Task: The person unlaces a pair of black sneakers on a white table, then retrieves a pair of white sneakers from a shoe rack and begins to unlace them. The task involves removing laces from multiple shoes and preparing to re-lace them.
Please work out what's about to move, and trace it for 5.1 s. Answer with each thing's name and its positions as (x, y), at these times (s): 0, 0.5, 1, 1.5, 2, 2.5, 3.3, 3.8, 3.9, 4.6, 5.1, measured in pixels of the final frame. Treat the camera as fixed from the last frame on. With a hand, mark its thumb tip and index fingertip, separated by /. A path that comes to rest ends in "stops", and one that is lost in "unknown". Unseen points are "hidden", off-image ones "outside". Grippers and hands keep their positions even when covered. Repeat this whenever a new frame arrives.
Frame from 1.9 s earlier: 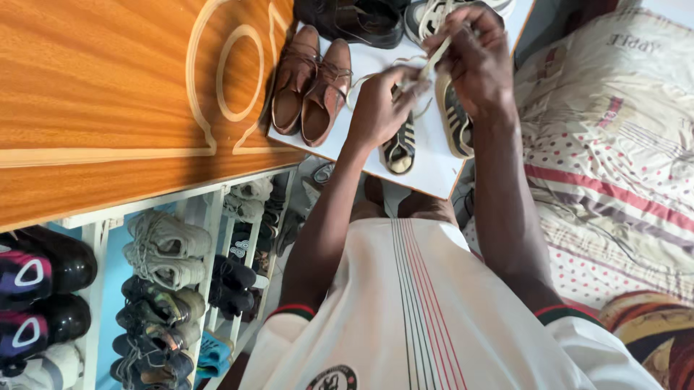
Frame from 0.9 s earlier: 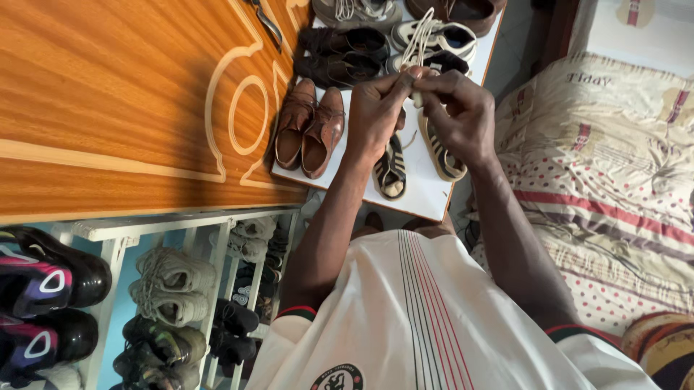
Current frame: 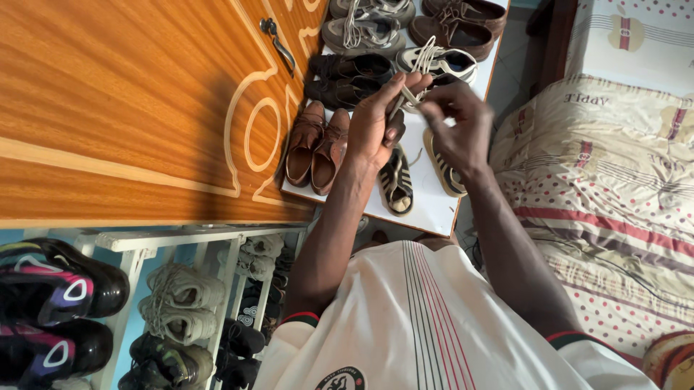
bunch of cream shoelaces: (411, 97) (422, 104) (407, 120) (409, 142) (422, 133) (402, 124) (426, 143) (437, 127) (442, 121) (440, 108) (430, 101)
left hand: (398, 81)/(416, 80) (411, 88)/(422, 94) (372, 86)/(393, 79) (345, 84)/(359, 75) (405, 131)/(410, 135) (341, 96)/(348, 96) (419, 144)/(421, 145) (439, 139)/(433, 135) (436, 126)/(435, 130) (413, 108)/(407, 79) (424, 104)/(426, 95)
right hand: (419, 103)/(429, 101) (451, 85)/(439, 92) (429, 86)/(426, 104) (425, 113)/(430, 127) (435, 101)/(440, 111) (434, 123)/(441, 135) (434, 120)/(436, 119) (443, 106)/(443, 104) (454, 102)/(453, 100) (463, 109)/(464, 108) (443, 91)/(438, 93)

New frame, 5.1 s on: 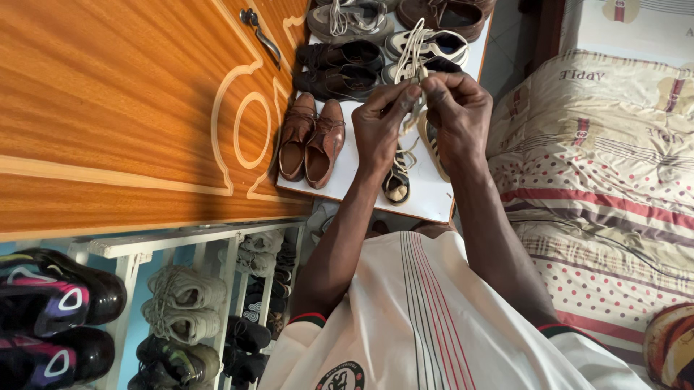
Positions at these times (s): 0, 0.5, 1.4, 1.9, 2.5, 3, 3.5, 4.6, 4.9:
bunch of cream shoelaces: (419, 92) (413, 106) (396, 86) (359, 70) (366, 58) (353, 67) (424, 82) (386, 90) (403, 85)
left hand: (413, 95)/(414, 86) (417, 72)/(419, 68) (360, 78)/(371, 76) (395, 110)/(399, 101) (304, 19)/(309, 7) (225, 59)/(211, 50) (387, 114)/(368, 82) (338, 59)/(367, 71) (405, 81)/(412, 83)
right hand: (431, 81)/(427, 83) (426, 91)/(411, 85) (424, 65)/(396, 104) (415, 44)/(411, 20) (404, 96)/(399, 112) (451, 78)/(455, 72) (438, 60)/(427, 55) (442, 107)/(436, 102) (452, 140)/(461, 126)

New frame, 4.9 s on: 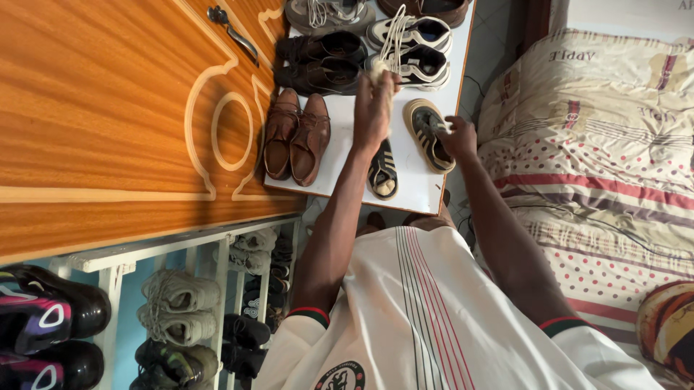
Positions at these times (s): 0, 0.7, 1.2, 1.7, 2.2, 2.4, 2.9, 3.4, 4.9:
black sneaker with cream stripes: (383, 169) (383, 169) (383, 169) (379, 162) (384, 165) (384, 163) (376, 223) (371, 312) outside
black sneaker with cream stripes: (429, 135) (413, 152) (409, 154) (407, 154) (413, 156) (416, 152) (404, 186) (380, 262) outside
bunch of cream shoelaces: (382, 78) (412, 93) (396, 136) (389, 143) (394, 142) (397, 138) (380, 171) (355, 263) outside
left hand: (383, 74)/(391, 75) (416, 86)/(421, 88) (381, 136)/(379, 136) (373, 158)/(360, 171) (384, 184)/(381, 179) (387, 183)/(380, 173) (393, 223)/(371, 215) (397, 307)/(373, 303) outside
right hand: (437, 131)/(445, 116) (420, 170)/(426, 153) (418, 173)/(426, 155) (417, 168)/(426, 162) (423, 174)/(422, 170) (428, 170)/(430, 166) (430, 197)/(430, 180) (412, 269)/(404, 248) outside

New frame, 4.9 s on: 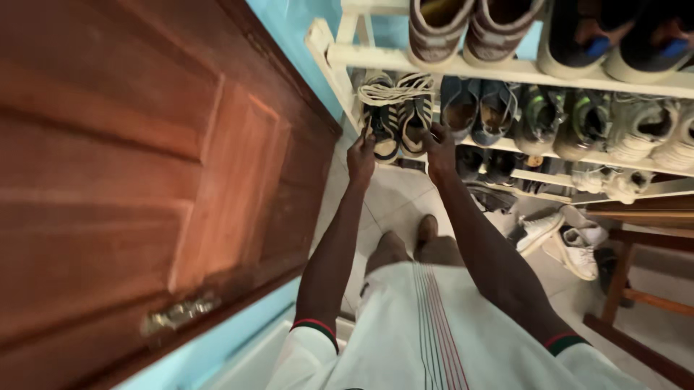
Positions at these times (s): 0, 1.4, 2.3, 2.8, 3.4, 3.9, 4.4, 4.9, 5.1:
black sneaker with cream stripes: (380, 117) (301, 59) (301, 59) (301, 59) (301, 59) (301, 59) (301, 59) hidden hidden
black sneaker with cream stripes: (416, 115) (328, 46) (328, 46) (328, 46) (328, 46) (328, 46) (328, 46) hidden hidden
bunch of cream shoelaces: (396, 90) hidden (302, 34) (302, 34) (302, 34) (302, 34) (302, 34) hidden hidden
white chunky sneaker: (591, 179) (591, 179) (591, 179) (591, 179) (591, 179) (554, 22) outside outside outside
white chunky sneaker: (629, 184) (629, 184) (629, 184) (629, 184) (629, 184) (546, 45) (576, 69) outside outside
left hand: (371, 134)/(372, 132) (431, 254)/(437, 256) (512, 180)/(511, 183) (534, 89)/(528, 95) (511, 61)/(496, 76) (511, 52)/(503, 65) (538, 96)/(530, 96) (668, 90)/(652, 92) outside
right hand: (422, 129)/(421, 123) (443, 252)/(440, 248) (539, 179)/(525, 177) (561, 97)/(548, 105) (554, 52)/(548, 65) (545, 52)/(543, 60) (571, 108)/(566, 111) outside outside

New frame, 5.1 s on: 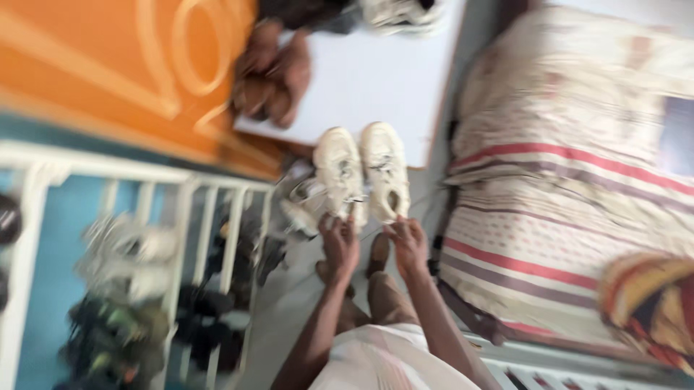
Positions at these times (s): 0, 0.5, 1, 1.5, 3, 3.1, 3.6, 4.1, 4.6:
white chunky sneaker: (339, 175) (508, 119) (547, 95) outside stops
white chunky sneaker: (385, 171) (473, 128) (512, 136) (545, 122) (561, 112) (566, 109) (587, 103) (606, 96) (610, 92)
left hand: (351, 219)/(348, 221) (389, 175)/(384, 180) (418, 153)/(402, 159) (481, 150)/(479, 134) (521, 119)/(521, 114) (524, 118)/(523, 114) (529, 116)/(525, 110) (518, 131)/(521, 131) (542, 111)/(548, 108)
right hand: (404, 221)/(399, 228) (448, 179)/(442, 191) (473, 179)/(463, 191) (506, 155)/(509, 156) (505, 155)/(526, 145) (521, 145)/(548, 133) (535, 140)/(542, 120) (598, 113)/(596, 108) (510, 136)/(526, 117)

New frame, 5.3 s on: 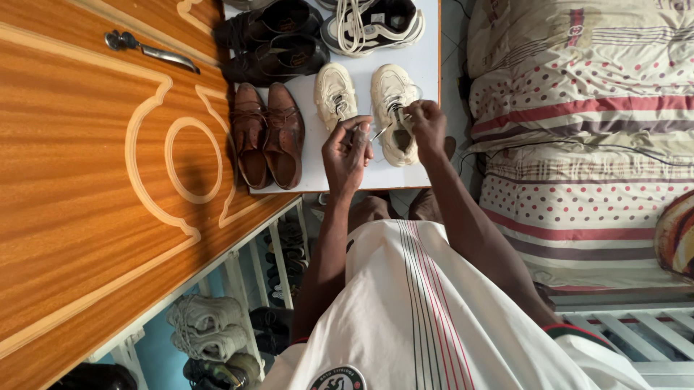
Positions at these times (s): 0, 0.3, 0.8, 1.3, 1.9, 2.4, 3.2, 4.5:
white chunky sneaker: (396, 114) (394, 111) (395, 108) (398, 112) (398, 114) (397, 118) (393, 123) (415, 123)
left hand: (366, 127)/(371, 120) (361, 129)/(366, 121) (395, 125)/(382, 109) (383, 126)/(374, 117) (380, 124)/(368, 115) (380, 126)/(369, 119) (388, 131)/(389, 124) (405, 145)/(399, 125)
right hand: (413, 103)/(410, 104) (433, 123)/(425, 130) (404, 133)/(420, 114) (418, 126)/(419, 112) (407, 124)/(406, 120) (425, 95)/(424, 119) (409, 136)/(417, 128) (437, 119)/(426, 125)

